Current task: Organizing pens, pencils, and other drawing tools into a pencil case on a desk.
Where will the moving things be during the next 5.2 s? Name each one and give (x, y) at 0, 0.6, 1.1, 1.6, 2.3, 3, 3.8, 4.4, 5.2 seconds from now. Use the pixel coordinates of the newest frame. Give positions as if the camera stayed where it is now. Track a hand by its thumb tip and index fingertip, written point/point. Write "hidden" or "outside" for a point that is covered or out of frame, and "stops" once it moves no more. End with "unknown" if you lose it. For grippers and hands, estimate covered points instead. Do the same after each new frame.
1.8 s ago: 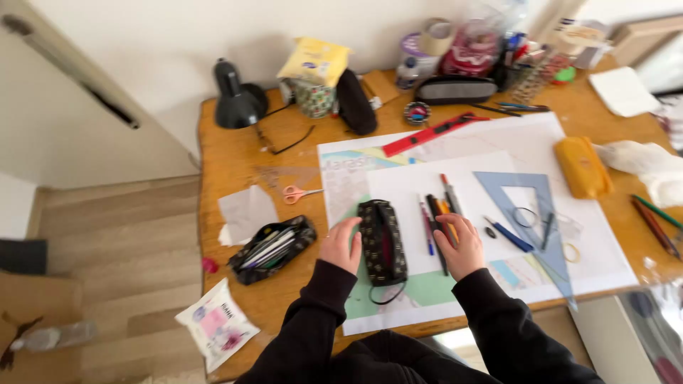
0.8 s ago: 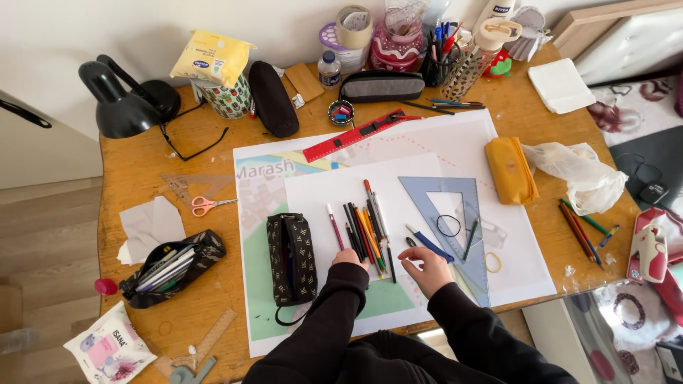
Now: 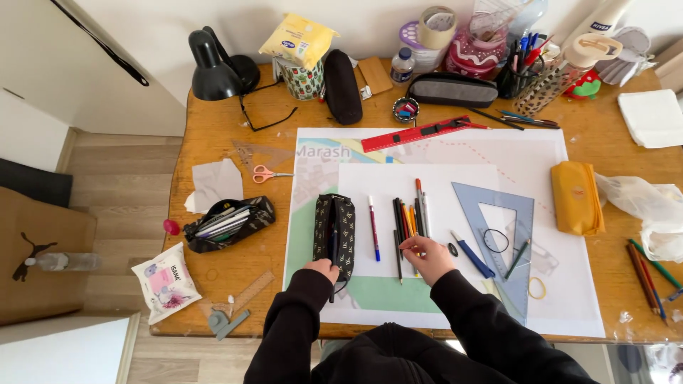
orange fineliner with green cap: (412, 224) (412, 224) (412, 224) (416, 233) (443, 256) (446, 249) (460, 244) (456, 247) (321, 218)
magenta pen with blue cap: (374, 228) (374, 228) (374, 228) (374, 228) (374, 222) (449, 258) (463, 254) (460, 255) (321, 244)
black pen: hidden hidden hidden hidden (397, 222) (397, 222) (392, 216) (397, 211) (314, 221)
left hand: (334, 267)/(331, 275) (352, 236)/(344, 242) (426, 263)/(415, 269) (401, 255)/(395, 261) (378, 245)/(371, 244) (444, 263)/(428, 267) (400, 246)/(387, 236) (390, 237)/(384, 232) (316, 247)/(308, 245)
right hand: (404, 252)/(402, 247) (426, 265)/(425, 259) (446, 274)/(447, 269) (435, 260)/(433, 230) (438, 260)/(442, 257) (445, 250)/(439, 249) (458, 248)/(450, 247) (455, 249)/(447, 248) (323, 230)/(320, 228)

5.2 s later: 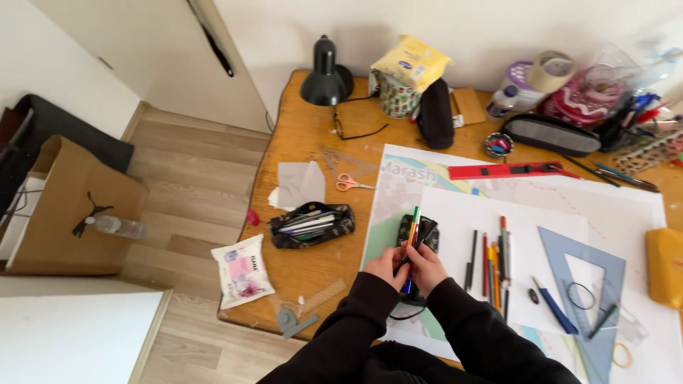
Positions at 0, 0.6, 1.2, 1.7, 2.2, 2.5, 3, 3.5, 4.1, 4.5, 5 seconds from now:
orange fineliner with green cap: (412, 235) (341, 264) (321, 267) stops
magenta pen with blue cap: (411, 261) (345, 261) (377, 304) stops
black pen: (420, 239) (340, 263) (314, 252) stops
short dark gray pencil: (467, 275) (467, 275) (467, 275) (467, 275) (467, 275) (464, 288) (448, 291) (422, 247) hidden hidden hidden
left hand: (411, 264)/(400, 260) (332, 280)/(329, 277) (382, 281)/(390, 268) (449, 288)/(457, 282) (427, 291)/(431, 288) (436, 303)/(440, 300) (441, 307)/(451, 298) (431, 265)/(429, 258) (411, 259)/(403, 259) (453, 285)/(448, 287) (466, 280)/(456, 278)
right hand: (408, 247)/(402, 244) (330, 270)/(338, 269) (388, 287)/(383, 279) (493, 304)/(491, 296) (461, 299)/(462, 294) (462, 316)/(468, 317) (458, 314)/(462, 317) (462, 282)/(468, 260) (506, 292)/(505, 287) (515, 302)/(516, 308) (528, 316)/(526, 315)

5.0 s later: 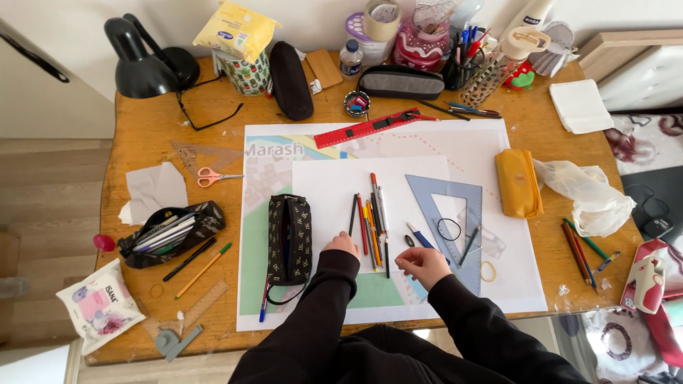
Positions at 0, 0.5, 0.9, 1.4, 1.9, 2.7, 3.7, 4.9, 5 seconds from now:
black pencil: (352, 217) (318, 264) (288, 275) hidden hidden hidden hidden hidden hidden
red pencil: (362, 224) (362, 224) (362, 224) (362, 224) (362, 224) (335, 227) (324, 241) hidden hidden
orange pencil: (374, 235) (374, 235) (374, 235) (374, 235) (374, 235) (374, 235) (372, 227) (283, 261) (281, 245)
left hand: (354, 244)/(346, 244) (304, 244)/(304, 241) (254, 249)/(255, 242) (250, 254)/(253, 250) (343, 269)/(345, 265) (352, 253)/(348, 249) (331, 269)/(321, 254) (252, 255)/(257, 255) (249, 257)/(253, 258)
right hand: (397, 264)/(398, 263) (333, 260)/(328, 256) (301, 284)/(306, 277) (302, 285)/(310, 276) (376, 285)/(381, 277) (413, 280)/(413, 274) (380, 254)/(386, 251) (291, 286)/(300, 277) (283, 267)/(294, 259)

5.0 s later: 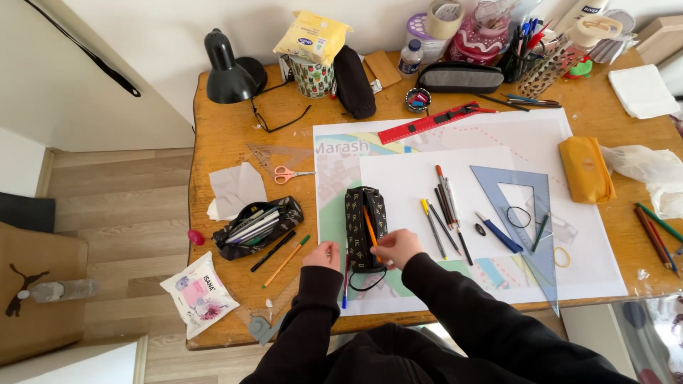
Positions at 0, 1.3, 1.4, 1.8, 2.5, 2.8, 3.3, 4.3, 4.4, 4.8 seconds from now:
orange pencil: (371, 231) (360, 216) stops
white pen: (452, 202) (452, 202) (452, 202) (452, 202) (452, 202) (452, 202) (452, 202) (416, 188) (386, 204) (311, 241)
left hand: (336, 244)/(337, 246) (445, 231)/(445, 236) (467, 226)/(465, 230) (577, 225)/(575, 229) (563, 217)/(561, 221) (532, 209)/(529, 212) (426, 227)/(428, 231) (391, 227)/(384, 205) (390, 227)/(380, 201) (324, 243)/(323, 238)
right hand: (373, 253)/(380, 246) (519, 196)/(518, 197) (573, 201)/(571, 197) outside outside (677, 193)/(680, 206) (483, 218)/(483, 221) (430, 202)/(431, 196) (404, 213)/(399, 204) (322, 245)/(318, 240)

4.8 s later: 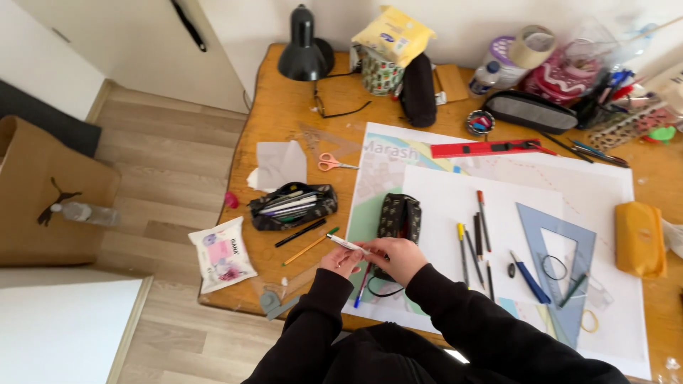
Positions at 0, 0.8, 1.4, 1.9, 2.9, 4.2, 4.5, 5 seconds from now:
white pen: (349, 245) (315, 234) (317, 243) stops
gray pen with yellow cap: (463, 255) (463, 255) (463, 255) (462, 250) (448, 247) (328, 249) (322, 255) (322, 255)
blue craft knife: (530, 281) (530, 281) (530, 281) (530, 281) (533, 273) (333, 256) stops
left hand: (362, 251)/(361, 245) (309, 241)/(304, 237) (404, 244)/(409, 230) (474, 283)/(470, 270) (453, 278)/(448, 269) (310, 266)/(308, 262) (365, 247)/(368, 241) (462, 271)/(466, 268)
right hand: (364, 255)/(362, 248) (411, 249)/(413, 247) (494, 275)/(496, 275) (505, 292)/(506, 291) (530, 282)/(537, 279) (339, 256)/(349, 259) (381, 252)/(384, 251) (504, 295)/(507, 297)

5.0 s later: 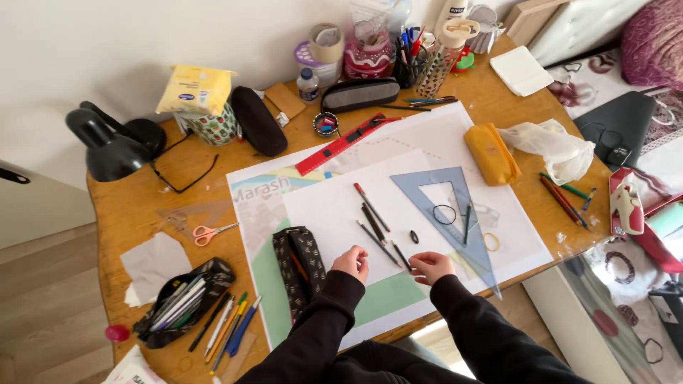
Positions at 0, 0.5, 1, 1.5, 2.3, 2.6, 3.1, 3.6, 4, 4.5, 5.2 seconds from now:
gray pen with orange-red cap: (371, 207) (376, 196) (362, 223) (322, 249) (218, 312) (218, 317) (217, 325) stops
slim gray pen: (378, 243) (378, 243) (378, 243) (376, 234) (239, 315) (232, 309) hidden hidden hidden hidden hidden
pair of dark pencils: (374, 223) (374, 223) (374, 223) (374, 223) (374, 223) (374, 223) (374, 223) (379, 219) (374, 227) (379, 243) (295, 276)
short black pencil: (401, 256) (401, 256) (401, 256) (401, 256) (401, 256) (401, 256) (401, 256) (408, 254) (407, 249) (414, 255) (330, 281)
left hand: (364, 262)/(366, 257) (364, 254)/(364, 249) (381, 231)/(382, 235) (340, 262)/(345, 266) (221, 333)/(225, 331) (218, 326)/(215, 319) (290, 291)/(288, 283) (378, 243)/(383, 236) (378, 226)/(380, 226) (370, 248)/(370, 245) (297, 287)/(296, 281)
right hand: (407, 261)/(413, 259) (390, 221)/(396, 219) (388, 262)/(387, 259) (387, 250)/(395, 246) (234, 336)/(238, 330) (227, 331)/(234, 324) (309, 284)/(312, 278) (410, 267)/(412, 256) (416, 261)/(417, 254) (414, 265)/(416, 258) (328, 288)/(330, 276)

